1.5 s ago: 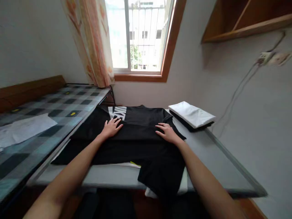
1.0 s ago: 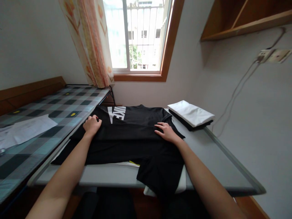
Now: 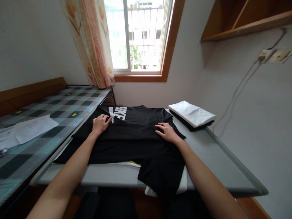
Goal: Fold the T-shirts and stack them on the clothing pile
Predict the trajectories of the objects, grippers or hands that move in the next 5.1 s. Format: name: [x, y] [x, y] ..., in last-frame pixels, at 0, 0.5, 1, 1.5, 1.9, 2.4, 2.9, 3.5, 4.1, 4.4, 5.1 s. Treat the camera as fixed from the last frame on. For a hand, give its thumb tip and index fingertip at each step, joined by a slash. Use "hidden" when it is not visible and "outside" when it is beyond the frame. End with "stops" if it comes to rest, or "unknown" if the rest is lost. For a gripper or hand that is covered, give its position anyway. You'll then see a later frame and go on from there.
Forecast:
left hand: [111, 118]/[108, 118] [114, 121]/[111, 117] [113, 124]/[110, 121] [132, 123]/[129, 121] [130, 123]/[128, 121] stops
right hand: [156, 131]/[155, 126] [155, 131]/[155, 126] [156, 136]/[156, 131] [155, 118]/[157, 117] [157, 112]/[160, 109] [157, 109]/[159, 108] [159, 104]/[159, 103] [159, 107]/[158, 104] [161, 118]/[160, 120] [160, 116]/[165, 113] [160, 115]/[160, 117]

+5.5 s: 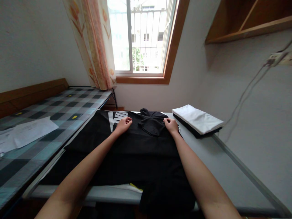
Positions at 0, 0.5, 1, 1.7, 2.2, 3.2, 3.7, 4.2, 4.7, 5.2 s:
left hand: [131, 121]/[132, 120] [147, 114]/[147, 112] [144, 118]/[147, 112] [154, 122]/[155, 119] [154, 121]/[152, 117] [122, 114]/[122, 112] [109, 115]/[111, 113] [102, 115]/[103, 113] [98, 115]/[99, 114] [91, 116]/[92, 115]
right hand: [165, 119]/[163, 121] [169, 119]/[166, 117] [171, 118]/[169, 116] [159, 120]/[160, 118] [158, 121]/[161, 117] [159, 122]/[160, 117] [159, 123]/[161, 117] [159, 122]/[161, 117] [164, 116]/[162, 115] [169, 113]/[167, 112]

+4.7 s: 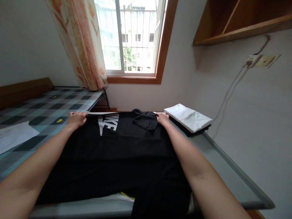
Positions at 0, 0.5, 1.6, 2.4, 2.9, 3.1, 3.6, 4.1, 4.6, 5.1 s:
left hand: [86, 118]/[87, 116] [77, 119]/[79, 118] [62, 138]/[66, 137] [130, 141]/[137, 139] [133, 140]/[137, 138] [134, 143]/[136, 142] [128, 135]/[128, 128] [122, 132]/[118, 125] [96, 126]/[85, 124] [96, 126]/[85, 125]
right hand: [157, 116]/[154, 114] [161, 112]/[159, 112] [170, 134]/[168, 134] [172, 135]/[170, 134] [172, 136]/[170, 138] [175, 137]/[169, 138] [145, 131]/[144, 125] [145, 134]/[148, 126] [154, 129]/[158, 124] [156, 128]/[160, 123]

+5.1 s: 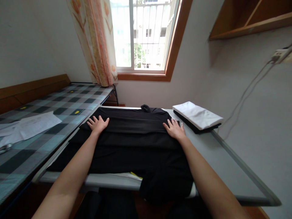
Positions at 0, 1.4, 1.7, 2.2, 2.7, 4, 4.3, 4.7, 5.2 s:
black Nike T-shirt: [134, 131] [133, 132] [132, 132] [132, 132] [132, 131] [132, 132] [133, 132] [133, 132] [142, 132]

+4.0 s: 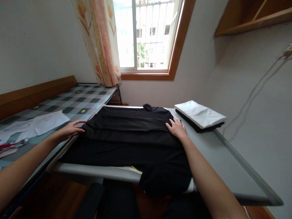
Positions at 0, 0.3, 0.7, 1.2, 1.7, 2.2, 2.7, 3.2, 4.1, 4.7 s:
black Nike T-shirt: [135, 130] [135, 130] [135, 130] [144, 130] [145, 130] stops

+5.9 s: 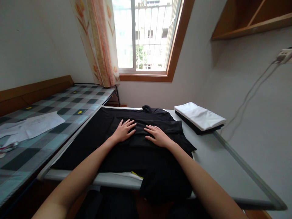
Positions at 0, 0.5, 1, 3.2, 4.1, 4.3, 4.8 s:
black Nike T-shirt: [148, 132] [148, 132] [148, 132] [136, 131] stops
left hand: [135, 130]/[137, 124] [134, 132]/[137, 126] [134, 132]/[136, 126] [134, 132]/[136, 127] [136, 144]/[145, 141] [134, 143]/[140, 142] [135, 146]/[136, 143]
right hand: [145, 137]/[143, 130] [173, 122]/[177, 120] [176, 123]/[180, 121] [130, 125]/[134, 122] [145, 118]/[145, 117] [141, 117]/[141, 115] [145, 120]/[146, 115]

